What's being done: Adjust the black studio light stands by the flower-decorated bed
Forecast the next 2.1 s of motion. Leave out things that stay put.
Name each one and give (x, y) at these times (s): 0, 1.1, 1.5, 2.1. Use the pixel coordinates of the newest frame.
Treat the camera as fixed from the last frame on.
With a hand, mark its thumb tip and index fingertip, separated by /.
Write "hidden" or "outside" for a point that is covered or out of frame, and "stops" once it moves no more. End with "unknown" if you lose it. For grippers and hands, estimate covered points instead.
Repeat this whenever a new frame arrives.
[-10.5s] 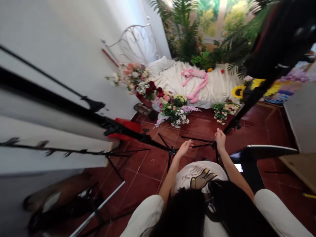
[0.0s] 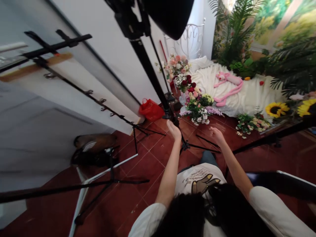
black light stand with cylindrical LED head: (276, 137) (276, 137) (311, 119) (308, 120)
left hand: (170, 123)/(172, 120) (287, 127)/(284, 127) (289, 128)/(284, 135) (291, 129)/(283, 136)
right hand: (211, 127)/(210, 130) (281, 142)/(273, 151) (283, 141)/(277, 153) (275, 140)/(276, 151)

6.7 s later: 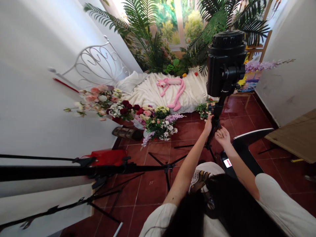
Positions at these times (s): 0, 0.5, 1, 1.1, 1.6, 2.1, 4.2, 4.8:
black light stand with cylindrical LED head: (218, 109) (217, 110) (217, 112) (218, 112) (224, 114) stops
black light stand with softbox: (116, 170) (116, 170) (116, 170) (116, 170) (116, 170) (109, 165) (116, 158) (113, 160)
right hand: (221, 126)/(226, 135) (218, 119)/(220, 131) (219, 119)/(219, 131) (219, 120)/(219, 132) (195, 132)/(200, 138) (168, 140)/(177, 144) (125, 154)/(132, 157) (128, 157)/(129, 155)

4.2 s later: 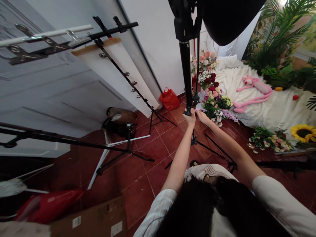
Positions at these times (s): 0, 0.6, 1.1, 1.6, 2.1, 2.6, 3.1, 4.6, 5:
black light stand with softbox: (190, 107) (188, 107) (189, 107) (189, 108) (189, 96) stops
left hand: (193, 105)/(194, 107) (192, 105)/(193, 109) (191, 106)/(191, 109) (191, 104)/(191, 107) (193, 108)/(194, 112) (189, 105)/(193, 115) stops
right hand: (195, 110)/(196, 116) (196, 113)/(197, 113) (191, 112)/(190, 103) (181, 111)/(185, 106) (176, 98)/(182, 90) (176, 95)/(181, 83) (197, 113)/(195, 110) (192, 109)/(194, 113) (198, 110)/(195, 115)

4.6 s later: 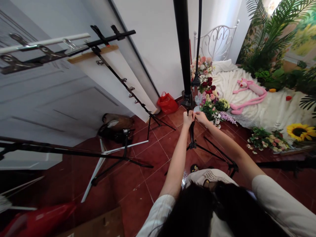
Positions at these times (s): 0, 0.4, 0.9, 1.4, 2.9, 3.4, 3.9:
black light stand with cylindrical LED head: (294, 165) (294, 165) (294, 165) (294, 165) (294, 165) (294, 165) (300, 160)
left hand: (190, 110)/(193, 119) (190, 110)/(193, 119) (190, 110)/(193, 118) (190, 109)/(193, 118) (208, 137)/(206, 136) (305, 157)/(303, 155) outside/(312, 168)
right hand: (191, 113)/(193, 117) (197, 114)/(194, 118) (195, 111)/(193, 116) (193, 112)/(198, 117) (301, 163)/(292, 158) (300, 181)/(293, 179) (295, 175)/(284, 176)

